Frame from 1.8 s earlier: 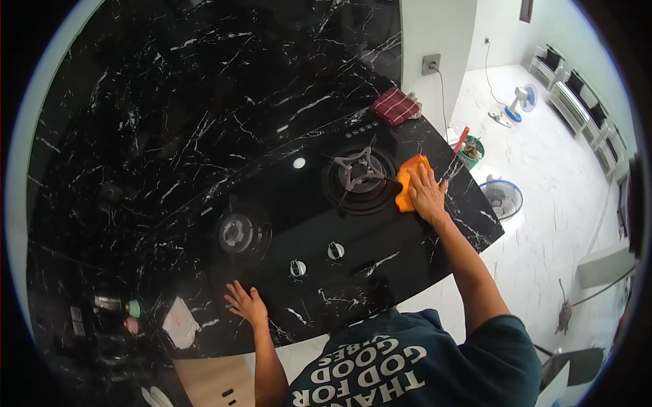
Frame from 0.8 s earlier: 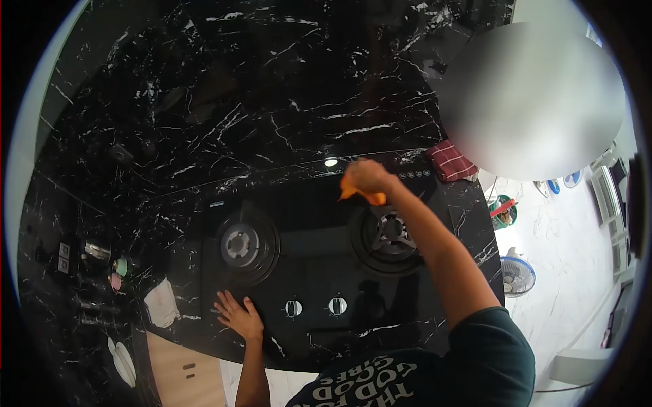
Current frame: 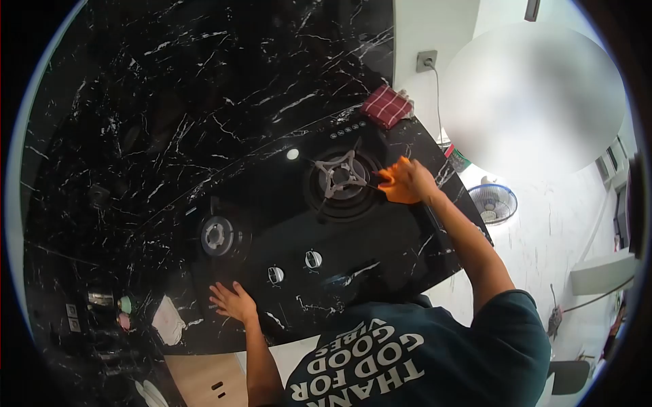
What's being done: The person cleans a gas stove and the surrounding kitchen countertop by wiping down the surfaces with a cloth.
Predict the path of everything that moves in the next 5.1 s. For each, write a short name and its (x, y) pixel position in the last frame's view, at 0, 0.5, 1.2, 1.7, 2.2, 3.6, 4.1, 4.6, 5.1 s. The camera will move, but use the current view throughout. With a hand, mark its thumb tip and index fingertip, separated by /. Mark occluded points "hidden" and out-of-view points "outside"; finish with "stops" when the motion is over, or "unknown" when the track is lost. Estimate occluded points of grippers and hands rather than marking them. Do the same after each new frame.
orange cloth: (400, 181) (352, 250) (343, 241) (317, 246) (267, 262) (249, 196) (288, 161) (304, 145) (285, 199)
left hand: (235, 283)/(216, 283) (235, 283)/(217, 284) (239, 284)/(219, 282) (226, 311)/(223, 300) (252, 269)/(256, 258) (260, 206)/(254, 184) (295, 169)/(301, 152) (306, 153)/(318, 140) (288, 212)/(294, 192)
right hand: (401, 174)/(403, 167) (355, 261)/(342, 247) (336, 257)/(331, 234) (328, 241)/(323, 232) (307, 291)/(302, 280) (367, 268)/(377, 251) stops

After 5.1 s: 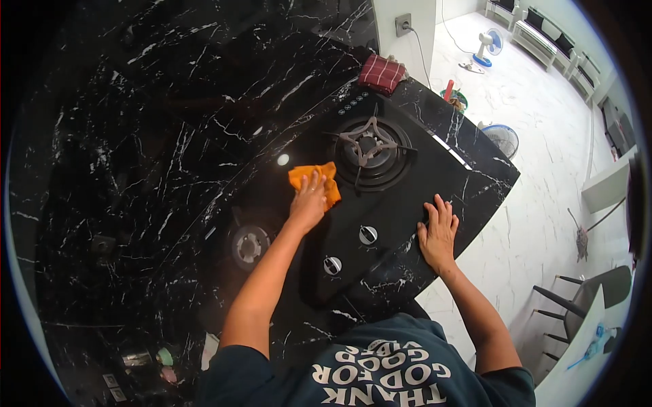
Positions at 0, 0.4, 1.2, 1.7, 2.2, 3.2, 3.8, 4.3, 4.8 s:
orange cloth: (315, 184) (342, 230) (354, 260) (436, 208) (393, 212) (434, 162) (387, 239) (317, 235) (270, 185)
left hand: (322, 197)/(323, 174) (336, 240)/(351, 228) (307, 302)/(303, 287) (312, 298)/(305, 285) (311, 300)/(305, 286) (311, 297)/(305, 282) stops
right hand: (423, 225)/(428, 205) (423, 226)/(429, 206) (351, 290)/(344, 271) (437, 223)/(440, 219) (386, 214)/(383, 201) (421, 175)/(427, 157) (409, 234)/(407, 235) (313, 230)/(307, 224) (260, 188)/(259, 183)

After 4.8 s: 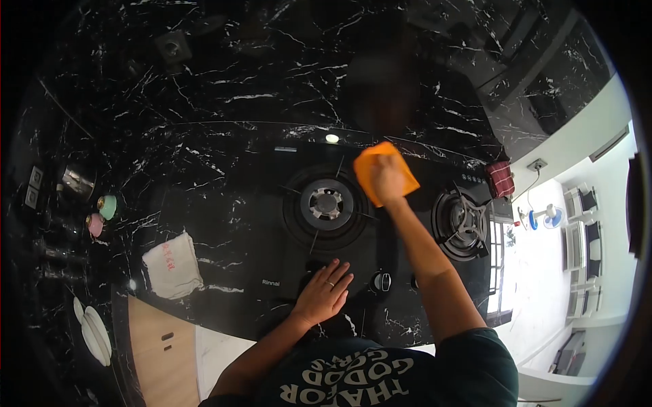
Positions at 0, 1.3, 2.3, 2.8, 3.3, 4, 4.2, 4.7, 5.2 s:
orange cloth: (385, 173) (400, 247) (387, 315) (342, 284) (345, 272) (361, 323) (364, 321) (391, 330) (469, 300)
left hand: (347, 292)/(352, 276) (346, 293)/(344, 272) (281, 331)/(269, 313) (282, 332)/(269, 315) (261, 307)/(256, 287) (258, 303)/(257, 283) (258, 302)/(257, 283) (256, 301)/(259, 282) (291, 310)/(288, 294)
right hand: (375, 166)/(378, 162) (400, 241)/(400, 235) (380, 323)/(382, 316) (328, 286)/(340, 260) (330, 266)/(352, 246) (347, 319)/(370, 304) (343, 312)/(370, 303) (367, 328)/(389, 312) (461, 294)/(471, 280)

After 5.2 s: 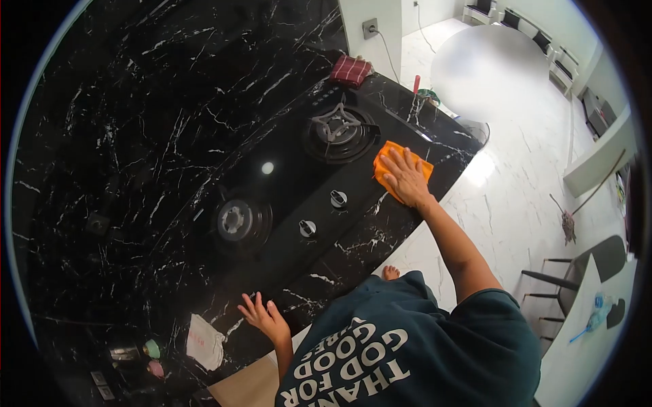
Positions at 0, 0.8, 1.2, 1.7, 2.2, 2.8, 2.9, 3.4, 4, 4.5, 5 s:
orange cloth: (401, 171) (414, 138) (375, 104) (378, 104) (383, 118) (381, 115) (388, 123) (391, 136) stops
left hand: (268, 303)/(258, 294) (293, 292)/(271, 287) stops
right hand: (386, 175)/(384, 157) (402, 140)/(395, 124) (362, 105)/(356, 95) (364, 110)/(361, 97) (371, 122)/(361, 113) (372, 108)/(370, 109) (379, 115)/(377, 116) (378, 135)/(382, 131) (380, 133)/(378, 127) stops

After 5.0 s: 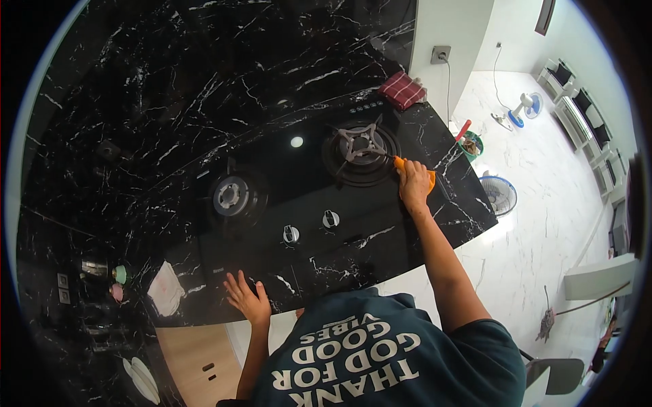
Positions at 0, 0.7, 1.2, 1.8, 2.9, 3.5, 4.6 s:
orange cloth: (415, 177) (385, 194) (425, 193) (467, 211) (441, 136) (467, 217) (233, 270)
right hand: (399, 169)/(405, 162) (370, 199)/(367, 182) (408, 201)/(415, 181) (452, 210)/(459, 196) (425, 132)/(432, 120) (449, 204)/(469, 198) (228, 273)/(233, 252)

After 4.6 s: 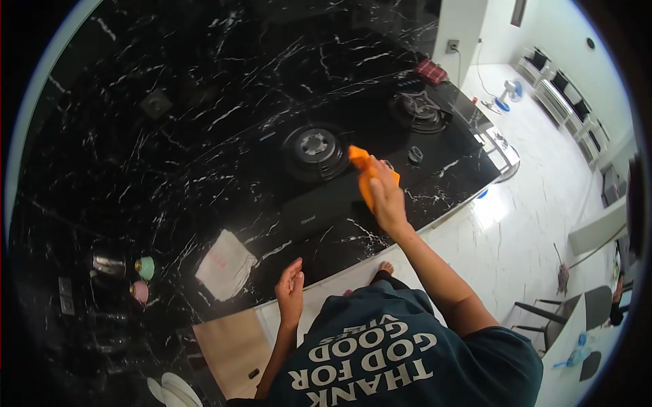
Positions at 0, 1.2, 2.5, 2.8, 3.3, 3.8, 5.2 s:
orange cloth: (373, 178) (273, 183) (241, 178) (237, 163) (277, 133) (262, 134) (258, 163)
white cloth with red print: (225, 266) (198, 264) (180, 275) stops
left hand: (302, 272)/(301, 260) (224, 271)/(212, 257) (253, 178)/(244, 164) (242, 159)/(245, 159) (284, 133)/(288, 122) (266, 134)/(269, 124) (264, 162)/(265, 150)
right hand: (371, 179)/(371, 161) (260, 197)/(258, 176) (328, 207)/(328, 192) stops

